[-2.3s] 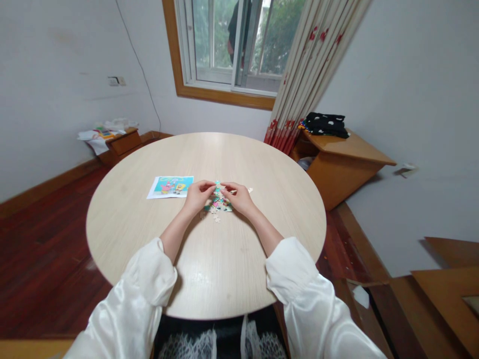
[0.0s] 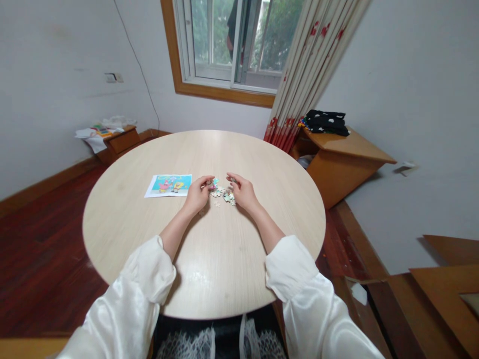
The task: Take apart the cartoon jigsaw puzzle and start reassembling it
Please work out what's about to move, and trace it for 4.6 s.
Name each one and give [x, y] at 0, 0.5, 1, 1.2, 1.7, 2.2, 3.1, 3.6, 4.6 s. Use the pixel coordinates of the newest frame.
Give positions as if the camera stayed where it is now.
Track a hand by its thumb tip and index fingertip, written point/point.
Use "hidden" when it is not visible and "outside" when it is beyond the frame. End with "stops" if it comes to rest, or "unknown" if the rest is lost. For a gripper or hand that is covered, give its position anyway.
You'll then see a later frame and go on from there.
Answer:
pile of colorful jigsaw puzzle pieces: [222, 193] [219, 193] [221, 191] [221, 191] [220, 190] [220, 194] [219, 189] [222, 198] [211, 191]
left hand: [208, 186]/[215, 179] [212, 195]/[213, 186] [217, 190]/[218, 191] [220, 195]/[219, 191] [218, 197]/[219, 197] [218, 201]/[213, 187] [208, 185]/[213, 182] [218, 214]/[222, 187] [203, 176]/[208, 173]
right hand: [231, 184]/[224, 174] [225, 202]/[225, 190] [227, 188]/[221, 181] [226, 192]/[223, 186] [223, 193]/[218, 188] [217, 211]/[221, 183] [226, 187]/[220, 185] [226, 210]/[222, 186] [204, 202]/[207, 183]

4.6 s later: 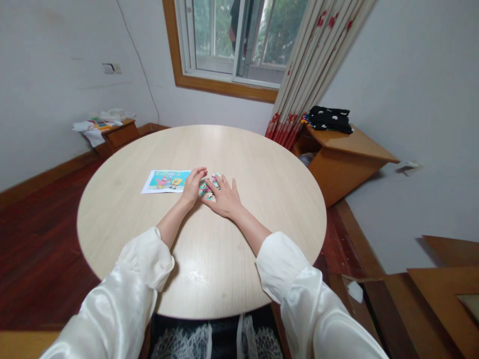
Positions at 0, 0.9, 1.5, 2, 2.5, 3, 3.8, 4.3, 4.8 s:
pile of colorful jigsaw puzzle pieces: [210, 187] [221, 180] [219, 174] [221, 177] stops
left hand: [202, 172]/[207, 170] [219, 177]/[217, 170] [211, 166]/[215, 171] [218, 172]/[219, 174] [217, 172]/[218, 174] [218, 172]/[220, 173] [221, 173]/[221, 173] [216, 171]/[216, 170] [209, 176]/[215, 173]
right hand: [202, 200]/[206, 180] [217, 187]/[224, 170] [217, 180]/[217, 178] [222, 172]/[221, 176] [221, 171]/[221, 177] [225, 169]/[222, 174] [224, 169]/[222, 173] [233, 167]/[231, 169] [234, 165]/[229, 169]

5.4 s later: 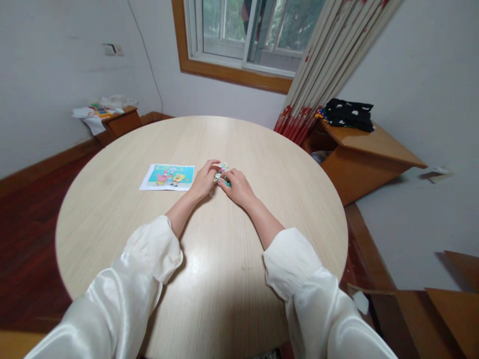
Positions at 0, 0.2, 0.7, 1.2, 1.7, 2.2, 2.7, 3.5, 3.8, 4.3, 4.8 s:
pile of colorful jigsaw puzzle pieces: [222, 176] [221, 178] [219, 176] [223, 178] [225, 179] [227, 184] [229, 189] [225, 194] [223, 193] [223, 188] [225, 187]
left hand: [214, 172]/[221, 164] [214, 171]/[219, 163] [210, 167]/[214, 162] [213, 175]/[219, 170] [219, 180]/[227, 173] [214, 172]/[220, 171] [223, 179]/[229, 164] [221, 180]/[224, 175] [217, 175]/[220, 171] [217, 171]/[218, 167] [220, 171]/[221, 171]
right hand: [219, 182]/[220, 178] [224, 174]/[221, 174] [214, 185]/[215, 177] [226, 173]/[227, 164] [226, 180]/[221, 172] [235, 165]/[227, 168] [241, 167]/[235, 161] [240, 167]/[239, 163] [225, 206]/[217, 175] [226, 179]/[227, 185] [231, 171]/[231, 173]

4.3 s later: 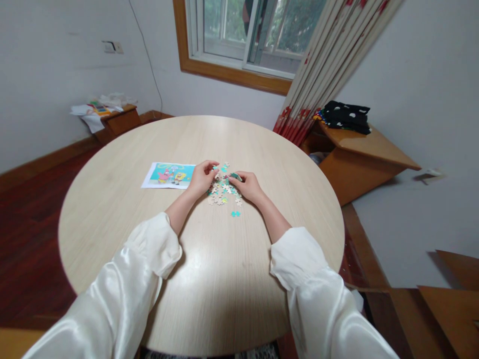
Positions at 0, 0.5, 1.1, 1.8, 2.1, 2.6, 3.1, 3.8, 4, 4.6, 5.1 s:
left hand: [218, 171]/[219, 166] [221, 170]/[222, 170] [229, 179]/[227, 182] [224, 181]/[227, 179] [224, 180]/[227, 182] [225, 190]/[235, 178] [220, 174]/[226, 172] [222, 196]/[226, 192] [222, 192]/[224, 193] [219, 186]/[221, 184] [226, 197]/[228, 187]
right hand: [227, 178]/[228, 184] [232, 170]/[232, 172] [230, 174]/[228, 177] [226, 181]/[225, 182] [230, 175]/[228, 180] [233, 176]/[225, 168] [250, 167]/[245, 163] [232, 193]/[228, 189] [234, 189]/[231, 189] [246, 189]/[235, 180] [246, 193]/[234, 182]

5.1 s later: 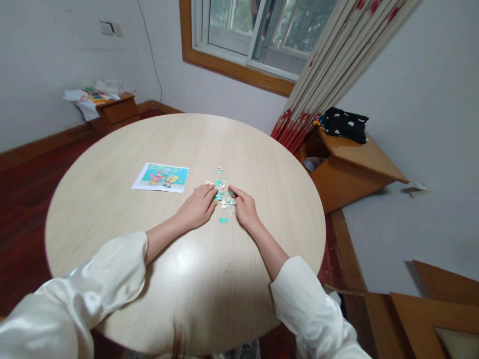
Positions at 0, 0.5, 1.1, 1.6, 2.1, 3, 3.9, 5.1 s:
pile of colorful jigsaw puzzle pieces: [222, 196] [223, 196] [219, 195] [221, 195] [220, 189] [222, 183] stops
left hand: [216, 202]/[220, 192] [215, 202]/[220, 193] [208, 199]/[213, 194] [208, 200]/[213, 196] [214, 195]/[214, 179] [214, 176]/[217, 178] [214, 175]/[217, 177] [211, 172]/[215, 173]
right hand: [237, 199]/[226, 187] [238, 201]/[228, 189] [235, 198]/[227, 192] [231, 200]/[225, 191] [216, 200]/[222, 179] [229, 175]/[227, 179] [230, 174]/[227, 177] [234, 172]/[233, 170]

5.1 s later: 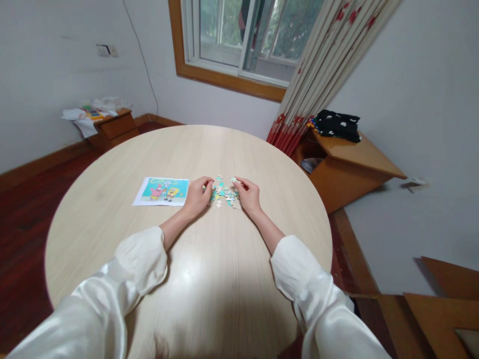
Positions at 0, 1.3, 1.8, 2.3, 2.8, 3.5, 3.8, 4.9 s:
left hand: [212, 183]/[215, 184] [201, 190]/[209, 188] [200, 194]/[208, 191] [208, 203]/[212, 192] [204, 201]/[205, 188] [206, 206]/[214, 206] [211, 208]/[218, 203] [210, 190]/[214, 192]
right hand: [235, 182]/[233, 179] [234, 187]/[232, 182] [229, 192]/[225, 188] [222, 201]/[223, 188] [213, 212]/[211, 195] [226, 201]/[224, 202] [230, 193]/[230, 197] [226, 176]/[223, 177]

